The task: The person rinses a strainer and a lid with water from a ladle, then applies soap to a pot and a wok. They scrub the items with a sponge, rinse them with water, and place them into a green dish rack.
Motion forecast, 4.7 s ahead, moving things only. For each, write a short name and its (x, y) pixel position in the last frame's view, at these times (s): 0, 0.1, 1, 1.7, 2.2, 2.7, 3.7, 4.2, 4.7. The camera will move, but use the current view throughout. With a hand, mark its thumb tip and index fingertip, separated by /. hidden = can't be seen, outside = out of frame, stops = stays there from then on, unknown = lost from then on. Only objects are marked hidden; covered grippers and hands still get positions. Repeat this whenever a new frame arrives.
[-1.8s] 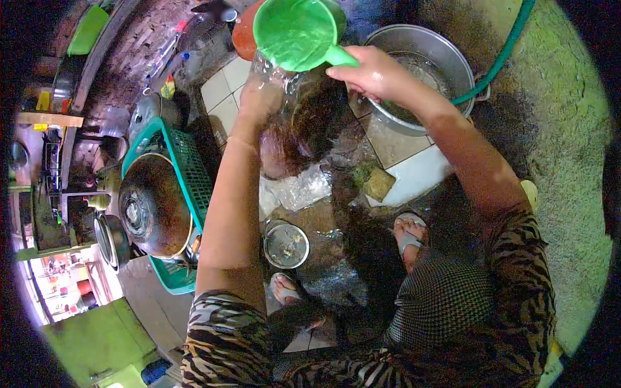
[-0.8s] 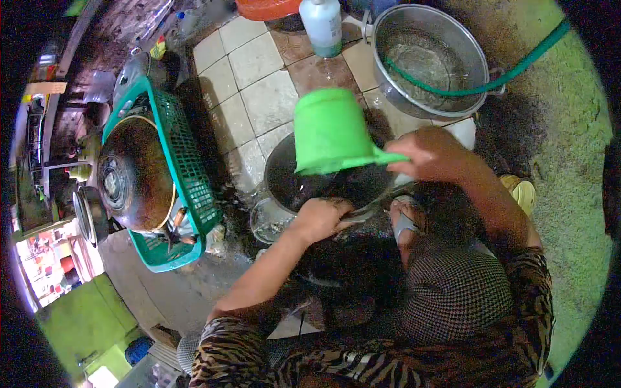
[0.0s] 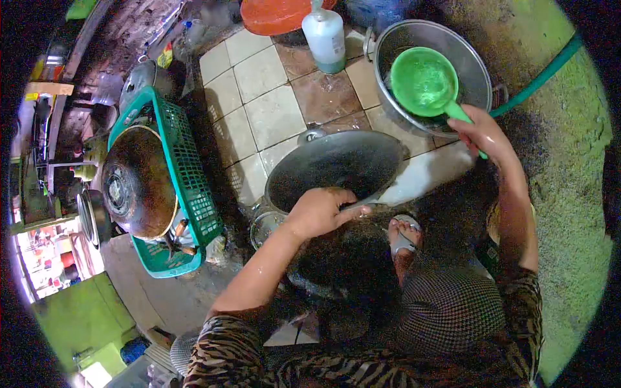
scorched metal wok: (336, 172) (334, 168) (277, 128) (155, 179) (86, 206) (121, 175) (139, 185) stops
green plastic water ladle: (424, 81) (405, 96) outside (443, 106) (443, 106) (443, 106) (443, 106) (455, 123) (453, 117)
open aluminium pot with side handles: (432, 78) (432, 78) (432, 78) (432, 78) (432, 78) (432, 78) (443, 102) (445, 122) (445, 122)
left hand: (366, 214)/(351, 204) (365, 207)/(350, 200) (214, 81)/(229, 110) (79, 242)/(91, 213) (87, 273)/(80, 245) (103, 237)/(115, 225) (151, 330)/(118, 283) (195, 268)/(188, 247) (191, 274)/(191, 254)
right hand: (453, 116)/(453, 124) (448, 130)/(447, 133) (321, 82)/(336, 69) (450, 226)/(462, 185) (448, 194)/(457, 190) (453, 210)/(462, 212) (467, 150)/(476, 149) (421, 112)/(422, 108) (470, 106)/(472, 103)

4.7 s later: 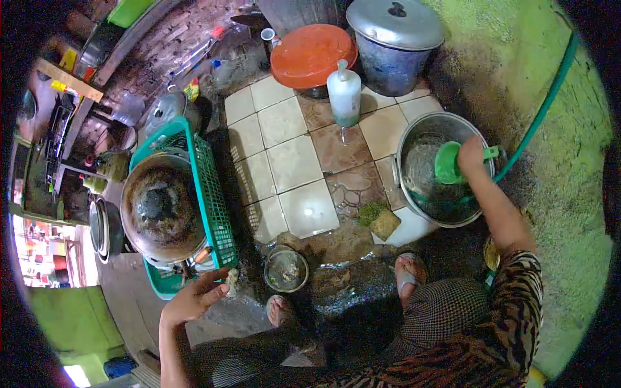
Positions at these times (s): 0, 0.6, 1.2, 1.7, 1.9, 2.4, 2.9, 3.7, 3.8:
green plastic water ladle: (450, 163) (441, 185) (467, 68) (466, 137) (461, 168) (450, 202) (455, 145) (462, 128) (464, 138)
left hand: (227, 290)/(223, 274) (240, 312)/(234, 284) (216, 305)/(222, 277) (221, 301)/(225, 276) (226, 298)/(225, 280) (244, 300)/(236, 281) (233, 300)/(230, 279) (220, 302)/(227, 278) (221, 303)/(227, 279)
right hand: (464, 152)/(467, 149) (453, 192)/(446, 196) (432, 81)/(437, 81) (450, 174)/(460, 162) (445, 198)/(448, 192) (459, 203)/(456, 202) (450, 153)/(451, 151) (450, 135)/(449, 134) (448, 142)/(447, 140)

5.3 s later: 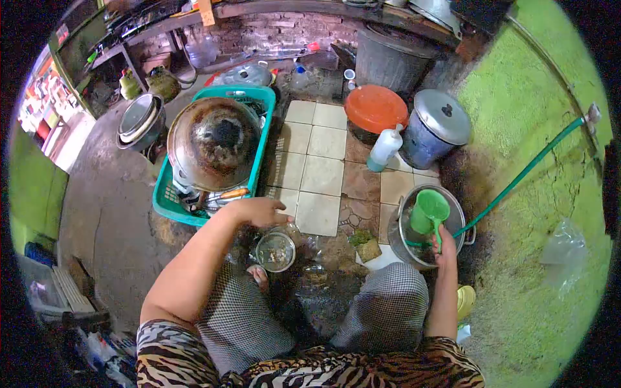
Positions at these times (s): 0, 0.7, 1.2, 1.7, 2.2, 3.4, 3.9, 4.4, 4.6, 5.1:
green plastic water ladle: (429, 211) (358, 97) (362, 77) (344, 72) (310, 91) (378, 120) (432, 227) (427, 209) (453, 182) (497, 151)
left hand: (293, 221)/(282, 207) (279, 220)/(287, 204) (266, 205)/(277, 194) (263, 198)/(273, 188) (266, 196)/(273, 189) (275, 218)/(277, 203) (286, 222)/(273, 211) (278, 215)/(269, 209) (293, 212)/(274, 215) (260, 222)/(267, 211)
right hand: (442, 225)/(438, 229) (369, 95)/(370, 96) (358, 78)/(361, 80) (341, 77)/(349, 79) (325, 88)/(323, 95) (416, 137)/(416, 144) (422, 243)/(422, 243) (452, 225)/(444, 226) (463, 212)/(458, 204) (489, 194)/(487, 185)

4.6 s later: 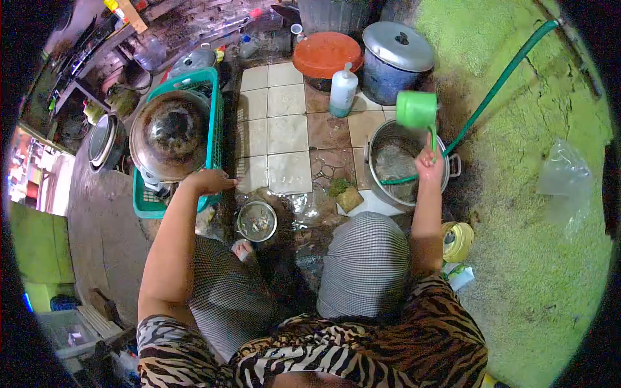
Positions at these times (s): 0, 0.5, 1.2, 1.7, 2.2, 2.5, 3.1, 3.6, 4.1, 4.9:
green plastic water ladle: (416, 110) (456, 65) (388, 176) stops
left hand: (238, 179)/(226, 187) (221, 197)/(227, 184) (224, 186)/(224, 175) (204, 196)/(203, 186) (210, 205)/(210, 194) (204, 195)/(203, 184) (206, 213)/(204, 204) (188, 211)/(199, 200) (145, 211)/(152, 207) (104, 157)/(110, 159)
right hand: (436, 141)/(428, 133) (459, 116)/(454, 106) (348, 137)/(349, 137) (300, 149)/(299, 146) (357, 173)/(361, 172) (423, 221)/(423, 221) (515, 316)/(518, 310) (457, 369)/(463, 369) (457, 277)/(458, 263) (259, 162)/(262, 159)

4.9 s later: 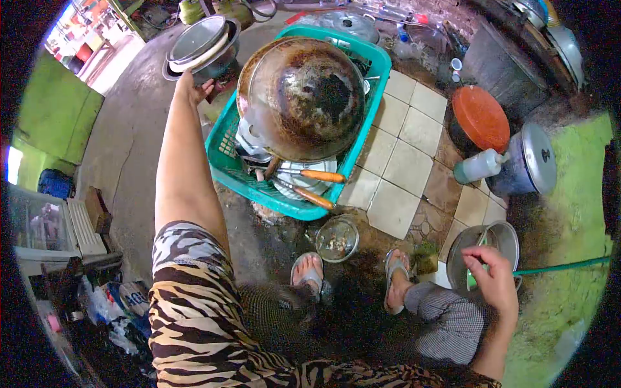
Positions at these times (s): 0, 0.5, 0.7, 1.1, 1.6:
stack of metal bowls and strainer: (202, 48) (202, 54) (195, 68) (250, 104) (408, 149)
left hand: (191, 65)/(197, 73) (194, 79)/(199, 76) (181, 105)/(189, 99) (190, 189)/(202, 174) (368, 226)/(372, 214)
right hand: (471, 261)/(469, 255) (471, 254)/(470, 247) (490, 267)/(488, 260) (515, 280)/(508, 280) (492, 240)/(479, 243)

